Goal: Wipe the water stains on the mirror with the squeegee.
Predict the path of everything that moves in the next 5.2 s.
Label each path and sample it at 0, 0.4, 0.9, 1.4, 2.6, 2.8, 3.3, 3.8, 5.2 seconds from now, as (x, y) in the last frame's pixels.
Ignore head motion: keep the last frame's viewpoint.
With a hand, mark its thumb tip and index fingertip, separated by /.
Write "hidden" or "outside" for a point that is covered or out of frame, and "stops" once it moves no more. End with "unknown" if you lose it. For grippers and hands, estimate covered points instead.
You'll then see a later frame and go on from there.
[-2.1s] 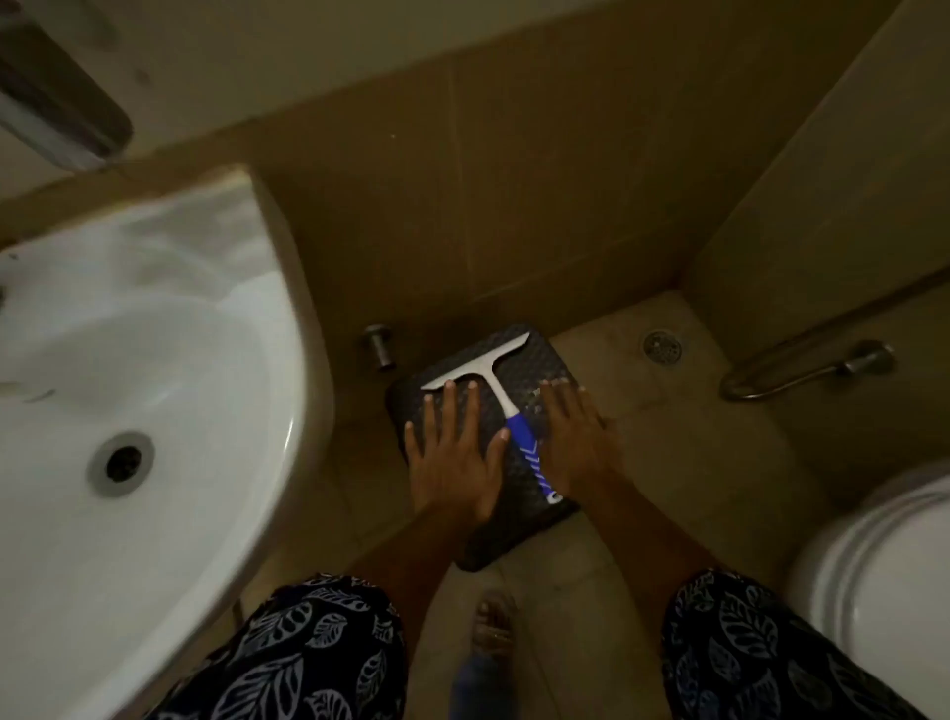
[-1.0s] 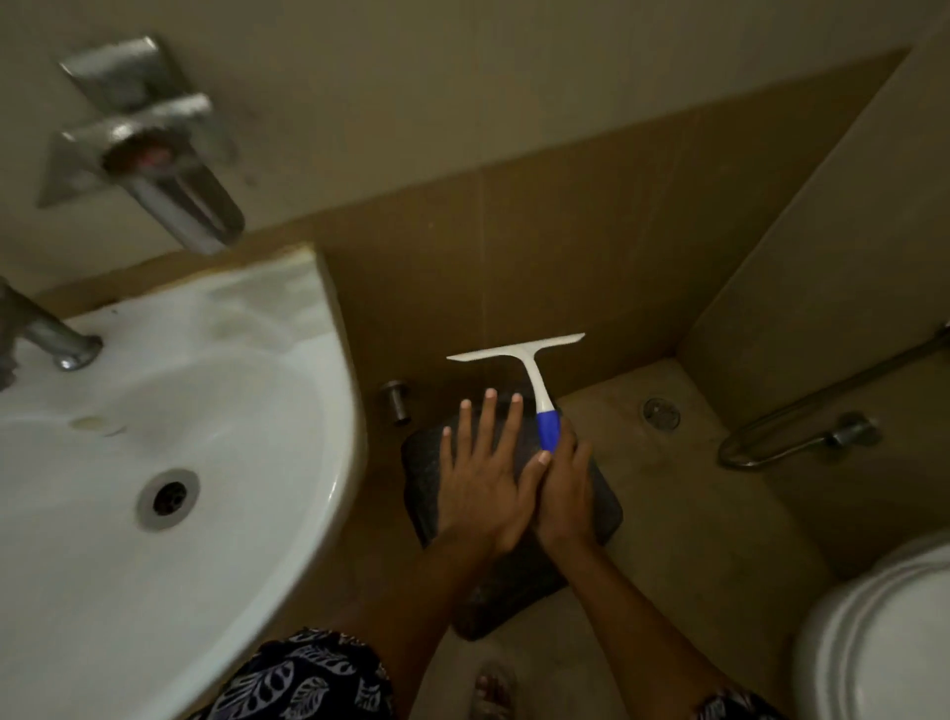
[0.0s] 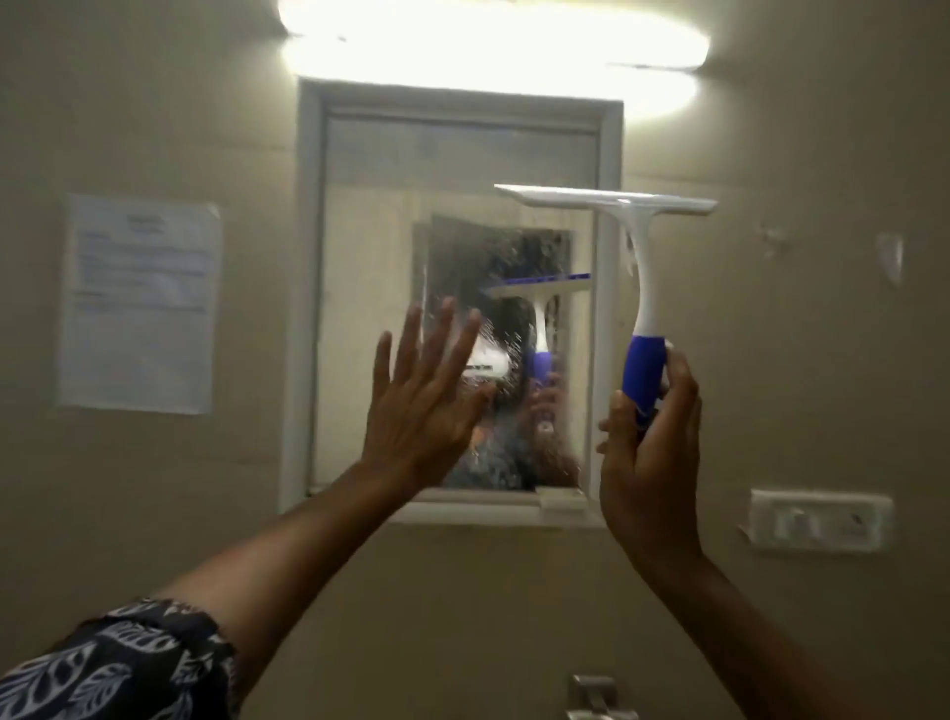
white squeegee with blue handle: (647, 327) (464, 170) (504, 146) (519, 148) (520, 206) (518, 221) (519, 265) (519, 346) (549, 256)
left hand: (479, 376)/(455, 305) (283, 301)/(281, 209) (323, 326)/(308, 225) (294, 313)/(305, 232) (298, 326)/(320, 236) (311, 334)/(319, 237) (426, 340)/(389, 222) (422, 342)/(397, 228) (421, 340)/(401, 230)
right hand: (608, 383)/(649, 332) (454, 229)/(478, 160) (498, 204)/(518, 137) (512, 197)/(524, 145) (508, 259)/(522, 193) (509, 270)/(516, 224) (502, 322)/(519, 254) (490, 407)/(517, 345) (524, 281)/(545, 234)

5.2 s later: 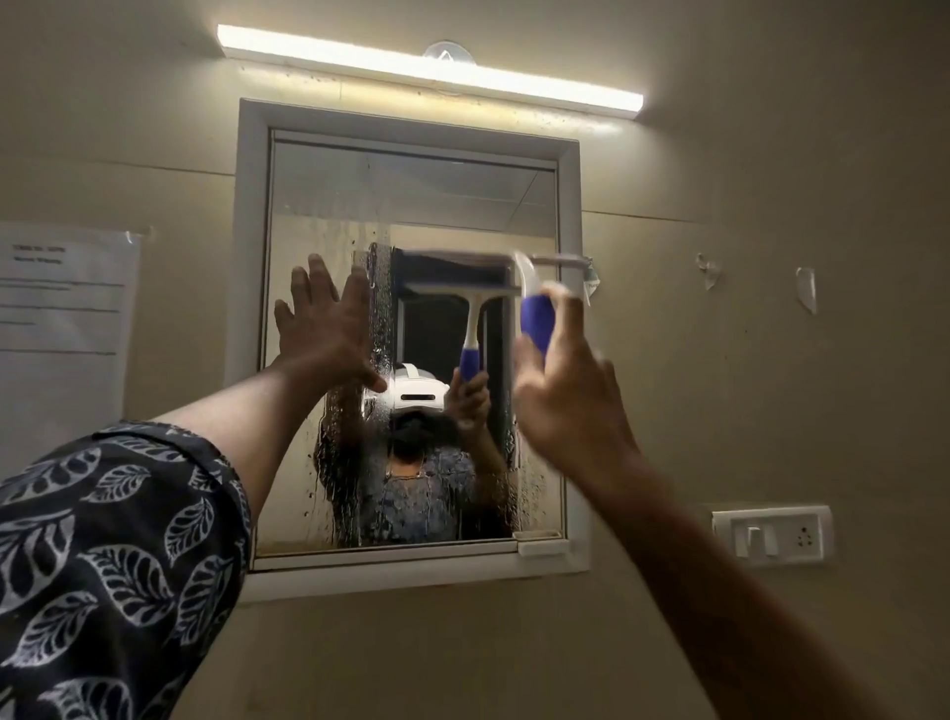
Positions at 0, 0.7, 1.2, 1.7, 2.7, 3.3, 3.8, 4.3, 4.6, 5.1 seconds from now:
white squeegee with blue handle: (533, 292) (498, 237) (509, 410) (543, 366) (494, 321) (508, 529) (505, 183) (495, 298) (493, 432) (510, 352)
left hand: (383, 381)/(359, 262) (383, 379)/(358, 261) (385, 383)/(361, 262) (384, 383)/(362, 263) (382, 384)/(365, 268) (383, 384)/(365, 267) (384, 382)/(363, 264) (375, 385)/(367, 267) (340, 385)/(361, 273) (343, 364)/(358, 271)
right hand: (510, 319)/(528, 269) (492, 253)/(498, 236) (504, 437)/(506, 412) (535, 386)/(537, 365) (481, 335)/(492, 305) (496, 550)/(496, 501) (499, 208)/(506, 157) (474, 334)/(491, 279) (459, 495)/(496, 424) (495, 373)/(500, 322)

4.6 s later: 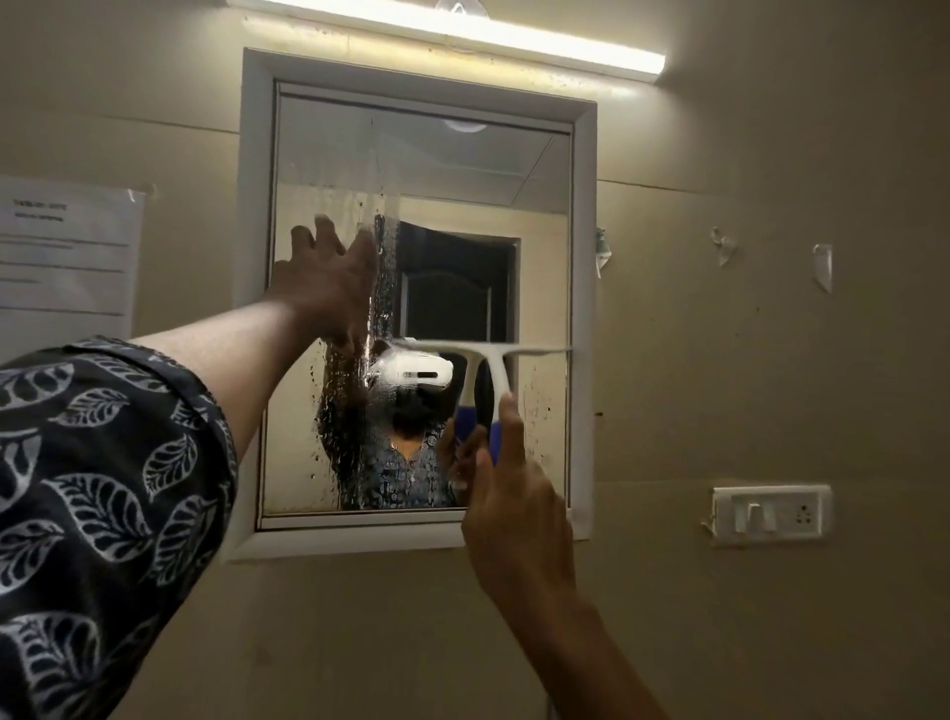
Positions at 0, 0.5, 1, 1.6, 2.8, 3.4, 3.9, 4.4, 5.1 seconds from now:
white squeegee with blue handle: (502, 398) (522, 316) (512, 153) (512, 395) (509, 164) (511, 399) (541, 331) (521, 154) (510, 445)
left hand: (347, 351)/(368, 237) (349, 329)/(366, 235) (350, 341)/(365, 237) (351, 346)/(367, 240) (355, 325)/(365, 236) (351, 351)/(370, 240) (349, 341)/(370, 236) (362, 315)/(368, 232) (349, 351)/(368, 232)
right hand: (466, 460)/(505, 389) (506, 337)/(512, 285) (505, 191)/(516, 137) (477, 463)/(514, 387) (497, 194)/(518, 150) (485, 438)/(508, 388) (523, 353)/(529, 312) (504, 183)/(523, 144) (479, 498)/(519, 429)

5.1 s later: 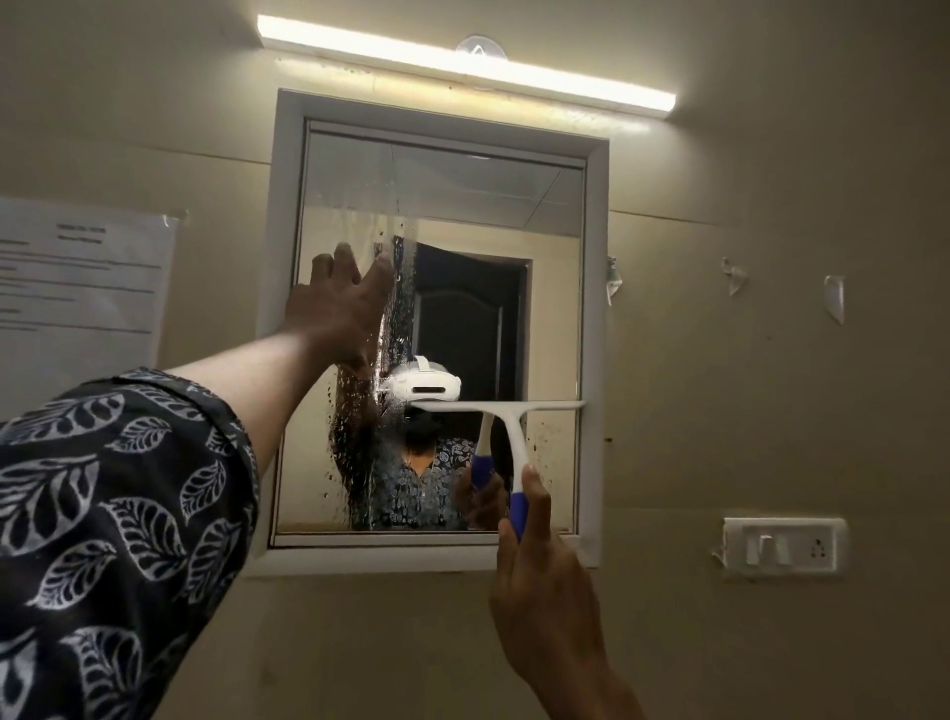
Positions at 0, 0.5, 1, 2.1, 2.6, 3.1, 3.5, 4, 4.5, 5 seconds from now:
white squeegee with blue handle: (520, 472) (522, 258) (428, 177) (432, 373) (464, 409) (398, 157) (381, 243) (366, 486) (471, 159) (473, 292)
left hand: (365, 373)/(387, 261) (274, 373)/(287, 234) (262, 375)/(274, 237) (257, 375)/(276, 253) (265, 354)/(280, 251) (281, 351)/(283, 249) (263, 376)/(277, 251) (262, 372)/(277, 251) (256, 371)/(279, 248) (266, 347)/(284, 244)
right hand: (489, 524)/(529, 457) (502, 269)/(509, 239) (418, 205)/(429, 151) (405, 432)/(426, 371) (440, 432)/(450, 388) (382, 179)/(393, 115) (354, 287)/(368, 224) (317, 550)/(357, 461) (462, 170)/(475, 119) (451, 316)/(470, 275)

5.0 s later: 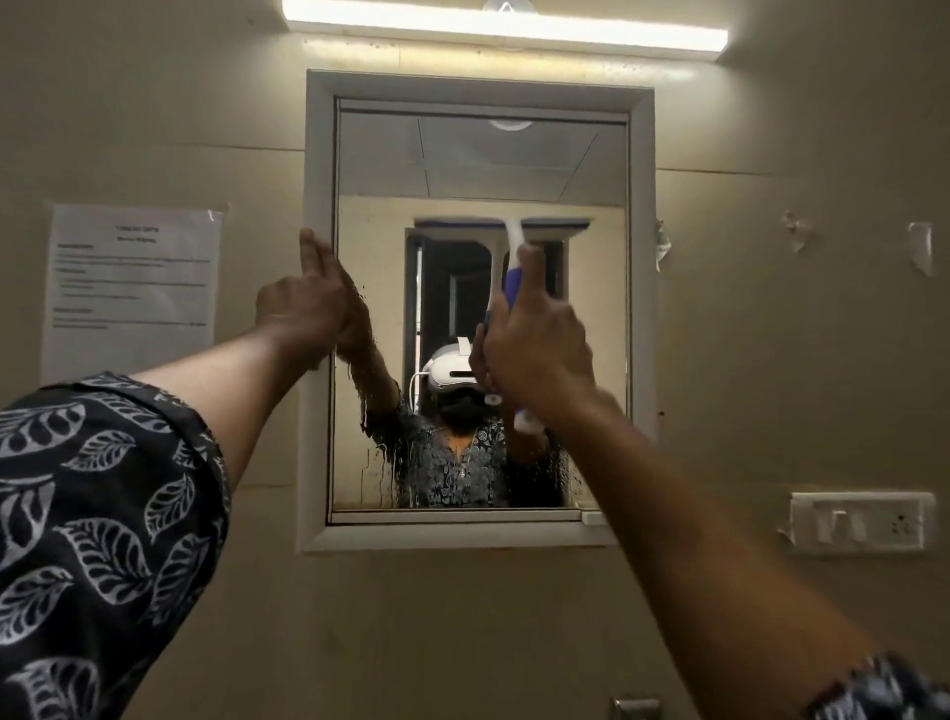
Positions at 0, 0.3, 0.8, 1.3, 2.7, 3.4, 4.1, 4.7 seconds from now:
white squeegee with blue handle: (515, 261) (504, 412) (522, 474) (571, 152) (582, 423) (564, 174) (569, 485) (567, 564)
left hand: (311, 332)/(322, 228) (330, 361)/(320, 232) (355, 365)/(323, 237) (352, 361)/(319, 233) (349, 364)/(327, 249) (343, 364)/(328, 251) (329, 376)/(329, 250) (326, 379)/(329, 251)
right hand: (493, 288)/(510, 245) (470, 462)/(499, 401) (492, 509)/(504, 443) (554, 182)/(578, 138) (555, 429)/(565, 383) (545, 195)/(568, 168) (539, 516)/(574, 447) (536, 583)/(559, 518)

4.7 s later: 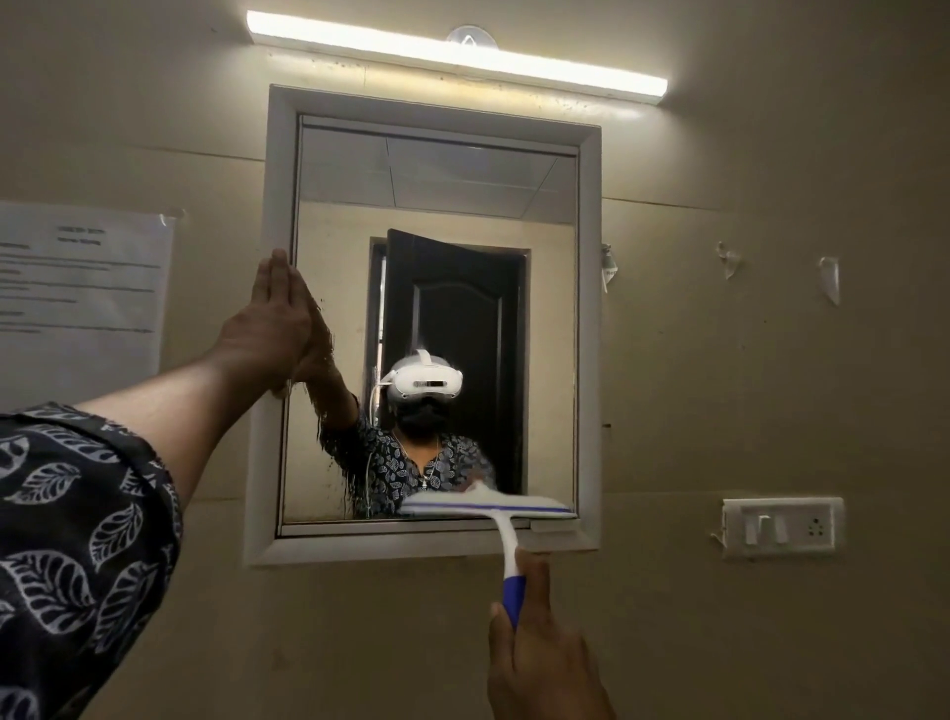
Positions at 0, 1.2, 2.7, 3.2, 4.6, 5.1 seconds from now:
white squeegee with blue handle: (512, 569) (495, 325) (388, 161) (376, 345) (412, 450) (452, 168)
right hand: (482, 588)/(506, 525) (475, 359)/(486, 314) (374, 191)/(387, 147) (348, 402)/(379, 332) (403, 449)/(411, 406) (449, 192)/(450, 164)

